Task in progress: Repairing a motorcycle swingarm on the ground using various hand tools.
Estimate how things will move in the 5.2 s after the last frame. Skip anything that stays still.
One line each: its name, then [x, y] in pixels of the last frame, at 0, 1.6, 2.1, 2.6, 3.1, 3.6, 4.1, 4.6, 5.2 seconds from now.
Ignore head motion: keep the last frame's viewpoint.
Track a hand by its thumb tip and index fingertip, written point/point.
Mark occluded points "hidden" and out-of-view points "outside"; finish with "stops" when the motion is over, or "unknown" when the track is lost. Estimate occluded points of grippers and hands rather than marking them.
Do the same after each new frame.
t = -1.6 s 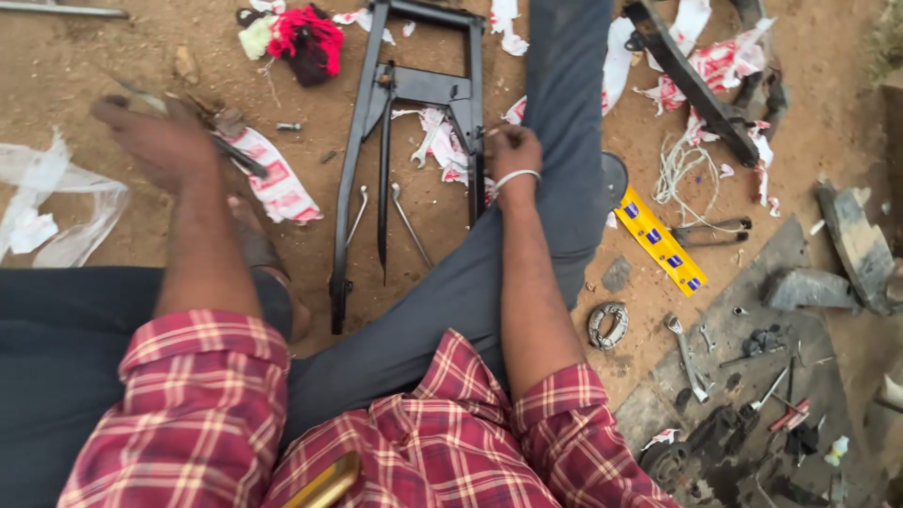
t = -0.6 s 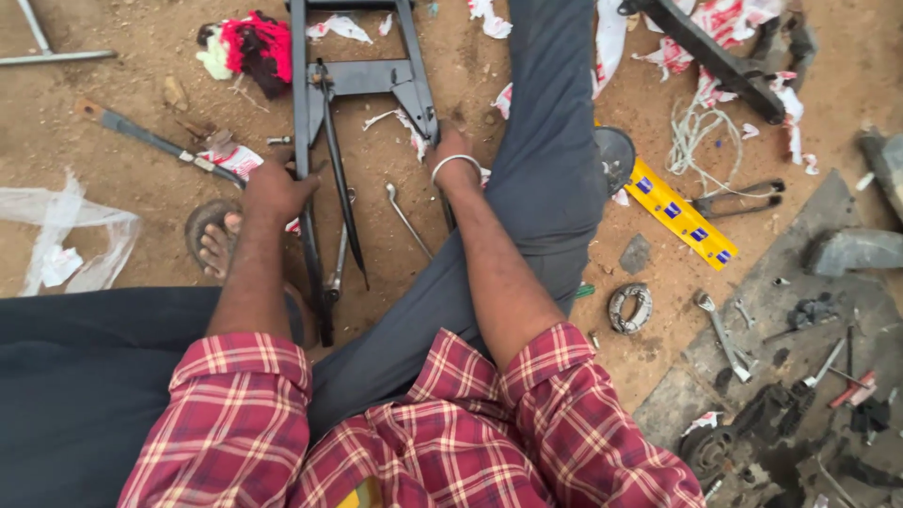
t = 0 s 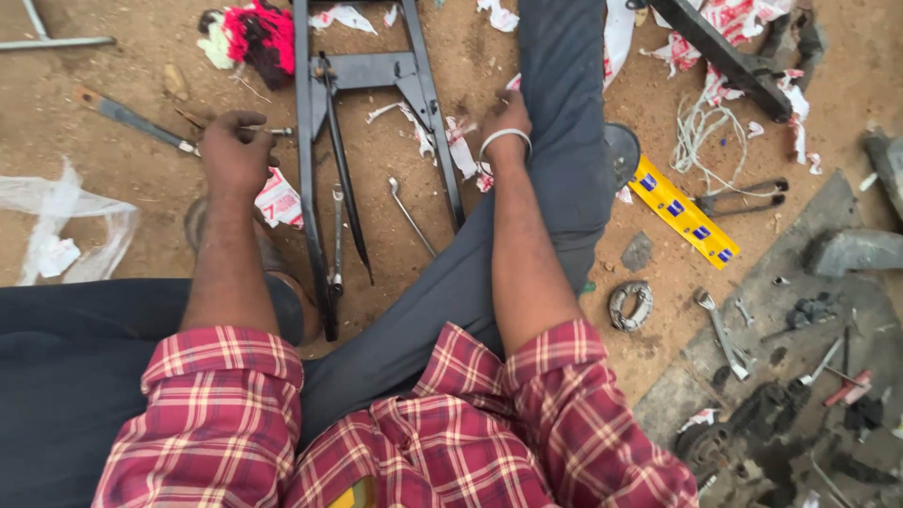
small metal bolt: [254, 131] hidden hidden hidden hidden hidden [347, 102] [325, 91] [338, 89]
left hand: [260, 130]/[256, 118] [303, 126]/[300, 108] unknown
right hand: [487, 113]/[492, 94] [520, 340]/[529, 324] [558, 288]/[564, 277] [607, 240]/[613, 237] [635, 236]/[628, 244] [721, 189]/[736, 186] [357, 104]/[356, 98] [374, 90]/[370, 85] [362, 88]/[362, 83]

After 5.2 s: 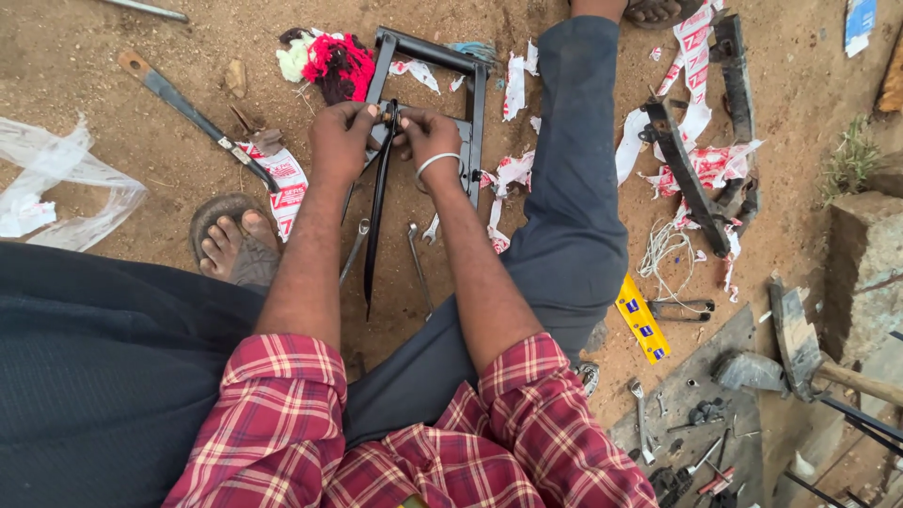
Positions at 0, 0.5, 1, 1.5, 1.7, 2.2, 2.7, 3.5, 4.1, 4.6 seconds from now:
left hand: [373, 110]/[377, 114] [379, 107]/[378, 104] [373, 114]/[373, 114] [374, 124]/[372, 114] [375, 124]/[372, 112] [377, 127]/[374, 114] [380, 129]/[378, 114] [393, 142]/[378, 115] stops

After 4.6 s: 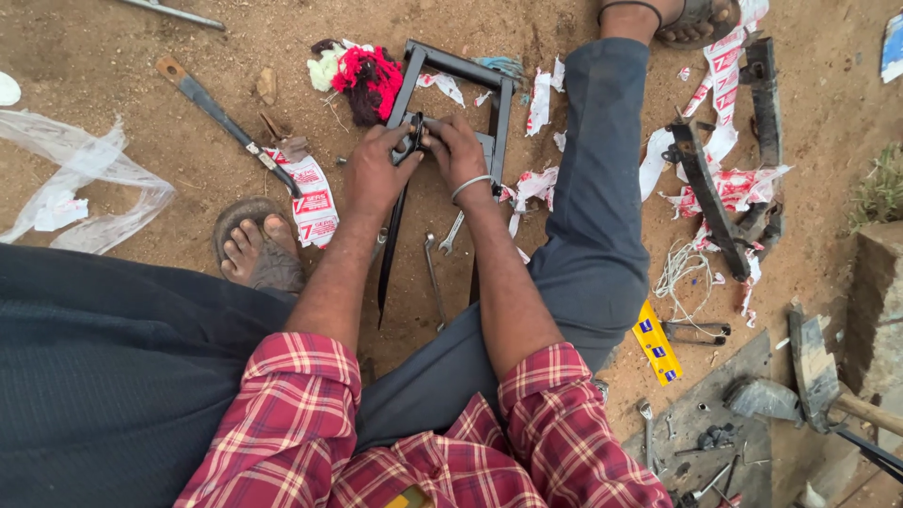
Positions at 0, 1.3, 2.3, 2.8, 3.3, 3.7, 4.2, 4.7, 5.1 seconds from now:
silver combination spanner: [371, 260] [371, 260] [371, 260] [362, 285] [385, 274] [382, 266] [473, 196] [436, 197] [437, 196]
small metal bolt: [416, 131] [415, 133] [422, 111] stops
left hand: [419, 157]/[407, 126] [418, 162]/[407, 119] [383, 168]/[378, 164] [382, 242]/[380, 246] [401, 257]/[390, 252] [418, 120]/[416, 100] outside outside outside
right hand: [426, 138]/[428, 121] [427, 138]/[430, 124] [551, 194]/[554, 183] [513, 185]/[514, 174] [411, 257]/[405, 236] [389, 261]/[392, 258] [468, 170]/[463, 179] [435, 202]/[445, 198] [437, 203]/[445, 196]

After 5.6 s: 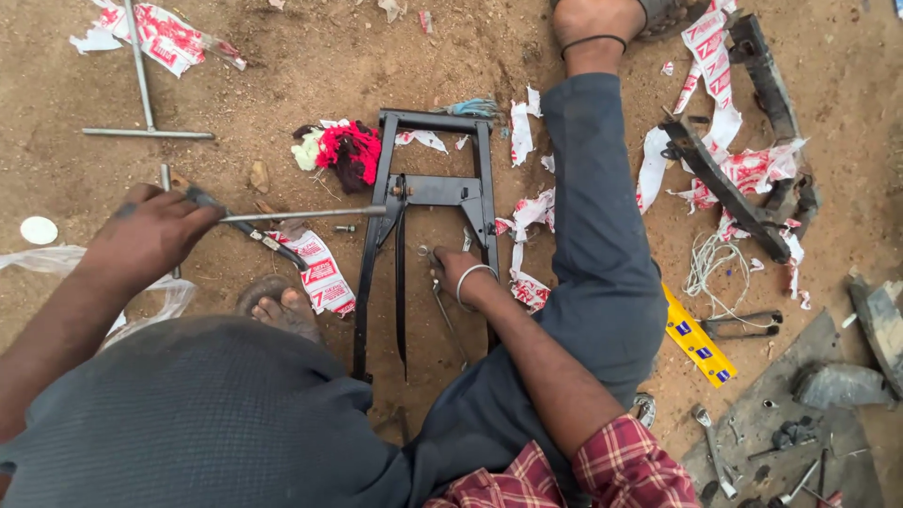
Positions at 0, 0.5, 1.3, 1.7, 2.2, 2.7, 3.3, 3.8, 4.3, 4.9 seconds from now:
T-handle socket wrench: [261, 216] [272, 204] [258, 217] [229, 298] stops
T-handle socket wrench: [140, 68] [140, 68] [140, 68] [123, 75] [265, 222] [281, 198] [221, 137] stops
silver combination spanner: [435, 268] [422, 236] [427, 239] [423, 243] [422, 238] [424, 241] [443, 227] [450, 297] [447, 344] [447, 344]
offset ring spanner: [450, 327] [450, 327] [450, 327] [450, 327] [450, 327] [450, 327] [450, 327] [450, 327] [467, 314] [479, 295]
silver open-end spanner: [467, 240] [467, 240] [467, 240] [467, 240] [467, 240] [467, 240] [467, 240] [467, 240] [416, 292] [424, 307]
left hand: [201, 228]/[220, 214] [212, 220]/[225, 205] [211, 234]/[212, 219] [148, 113]/[119, 109] [172, 254]/[203, 235] [168, 217]/[215, 190] [165, 168]/[162, 168] [267, 264]/[260, 241] unknown
right hand: [432, 269]/[439, 261] [414, 232]/[413, 200] [412, 237]/[410, 198] [411, 239]/[413, 196] [412, 240]/[412, 194] [413, 241]/[413, 191] [427, 234]/[431, 221] [444, 287]/[454, 275] [443, 335]/[437, 308] [459, 296]/[454, 299]

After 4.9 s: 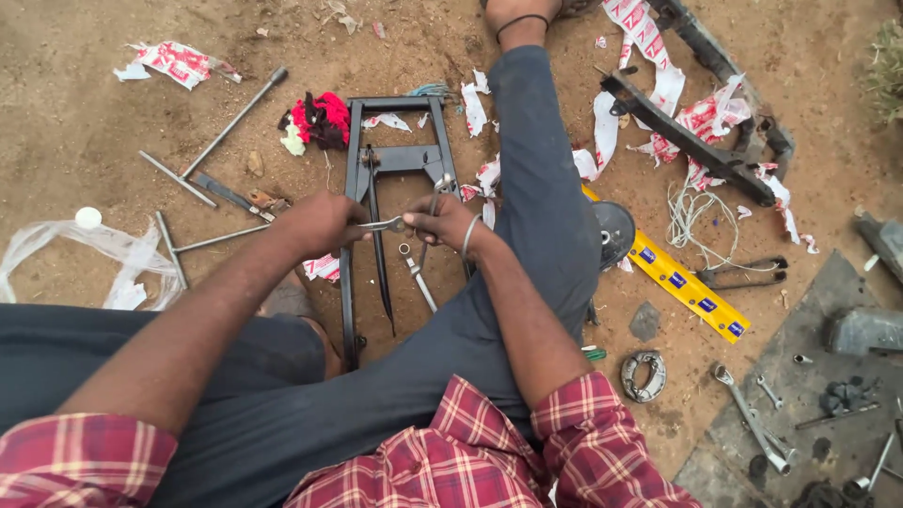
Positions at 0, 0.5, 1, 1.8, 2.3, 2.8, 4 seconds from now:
offset ring spanner: [430, 223] [412, 226] [411, 223] [402, 209] [399, 206] [398, 217] [393, 169]
silver open-end spanner: [375, 226] [352, 176] [362, 183] [355, 187] stops
left hand: [359, 237]/[370, 225] [356, 193]/[349, 166] [366, 184]/[358, 167] [363, 191]/[355, 164] stops
right hand: [406, 215]/[404, 222] [402, 206]/[412, 190] [400, 203]/[407, 189] [397, 207]/[394, 176] [394, 203]/[396, 181] [394, 204]/[395, 190] [402, 182]/[400, 178]

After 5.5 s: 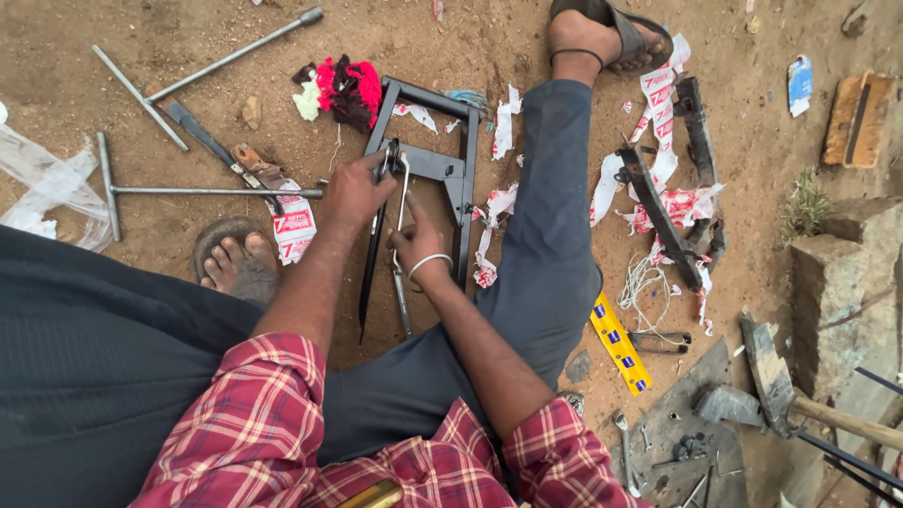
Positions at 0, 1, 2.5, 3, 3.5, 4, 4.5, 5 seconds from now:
offset ring spanner: [402, 205] [447, 133] [434, 168] [448, 121] [442, 158] [411, 217] [431, 196] [461, 134]
right hand: [392, 232]/[410, 189] [443, 125]/[445, 128] [415, 161]/[414, 153] [434, 119]/[430, 129] [426, 156]/[420, 157] [410, 221]/[406, 207] [412, 187]/[411, 182] [441, 135]/[439, 142]

